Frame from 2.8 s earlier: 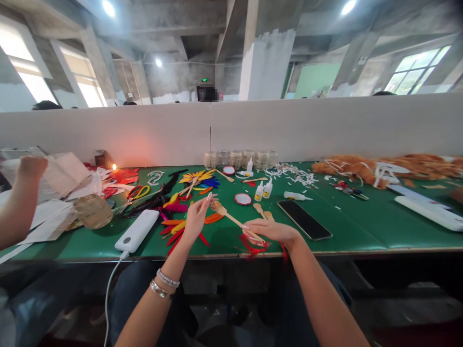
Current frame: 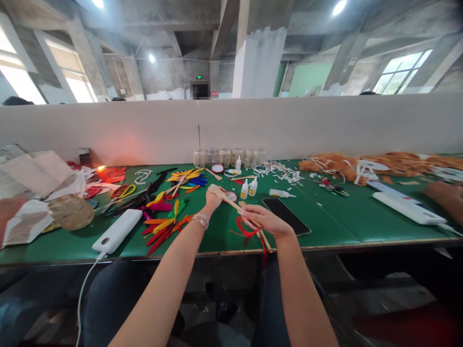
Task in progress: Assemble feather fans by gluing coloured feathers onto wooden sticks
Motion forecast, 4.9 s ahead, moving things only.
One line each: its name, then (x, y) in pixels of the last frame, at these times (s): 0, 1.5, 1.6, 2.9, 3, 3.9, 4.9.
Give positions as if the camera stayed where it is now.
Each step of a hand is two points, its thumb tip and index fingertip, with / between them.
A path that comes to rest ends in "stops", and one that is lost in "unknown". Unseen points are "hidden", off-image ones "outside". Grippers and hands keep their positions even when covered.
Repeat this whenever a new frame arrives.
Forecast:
wooden stick with red ribbon: (239, 209) (233, 213) (233, 213) (234, 208) (231, 213) (210, 232) (207, 232)
right hand: (242, 213)/(246, 221) (238, 218)/(244, 226) (238, 218)/(243, 227) (235, 215)/(243, 221) (233, 219)/(241, 224) (205, 251)/(217, 266) (228, 215)/(237, 225)

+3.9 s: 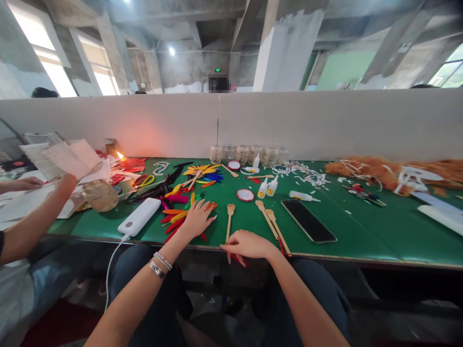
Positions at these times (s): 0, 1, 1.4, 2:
left hand: (216, 217)/(217, 207) (226, 225)/(223, 231) (226, 230)/(223, 234) (215, 214)/(206, 204)
right hand: (223, 247)/(234, 263) (249, 214)/(257, 225) (257, 189)/(266, 195) (263, 184)/(269, 188)

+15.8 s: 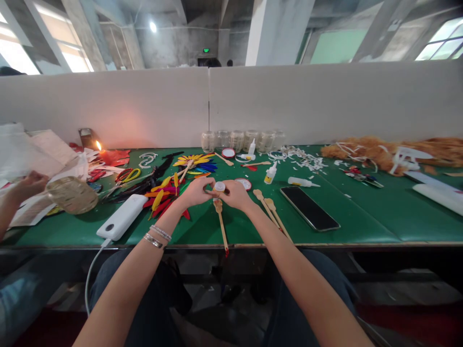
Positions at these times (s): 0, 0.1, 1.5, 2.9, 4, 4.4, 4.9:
wooden stick with red ribbon: (221, 223) (221, 223) (221, 223) (222, 225) (219, 213) (217, 207) (217, 206)
white glue bottle with yellow label: (219, 188) (219, 188) (221, 188) (224, 188) (239, 175) stops
left hand: (214, 193)/(212, 191) (214, 194)/(213, 191) (215, 193)/(216, 191) (228, 215)/(212, 222) (216, 211)/(216, 214) (217, 203)/(213, 211) (217, 204)/(211, 210)
right hand: (214, 192)/(224, 195) (213, 192)/(223, 195) (215, 191)/(222, 193) (217, 187)/(234, 193) (232, 174)/(240, 183) (237, 170)/(241, 179) (233, 175)/(240, 181)

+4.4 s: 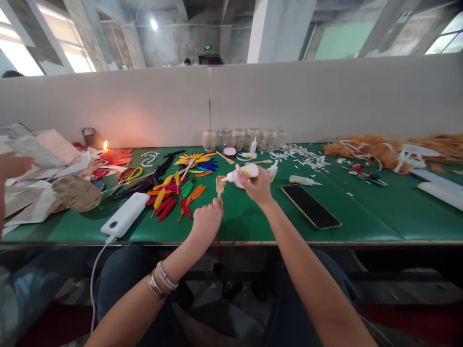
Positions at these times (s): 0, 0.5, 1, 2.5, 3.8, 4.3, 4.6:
white glue bottle with yellow label: (242, 173) (240, 175) (237, 177) (242, 178) (249, 164) (256, 161) (253, 164)
right hand: (238, 169)/(241, 177) (234, 173)/(240, 179) (229, 177)/(237, 181) (234, 177)/(241, 182) (262, 157)/(246, 163) (269, 153)/(249, 162) (265, 155)/(248, 163)

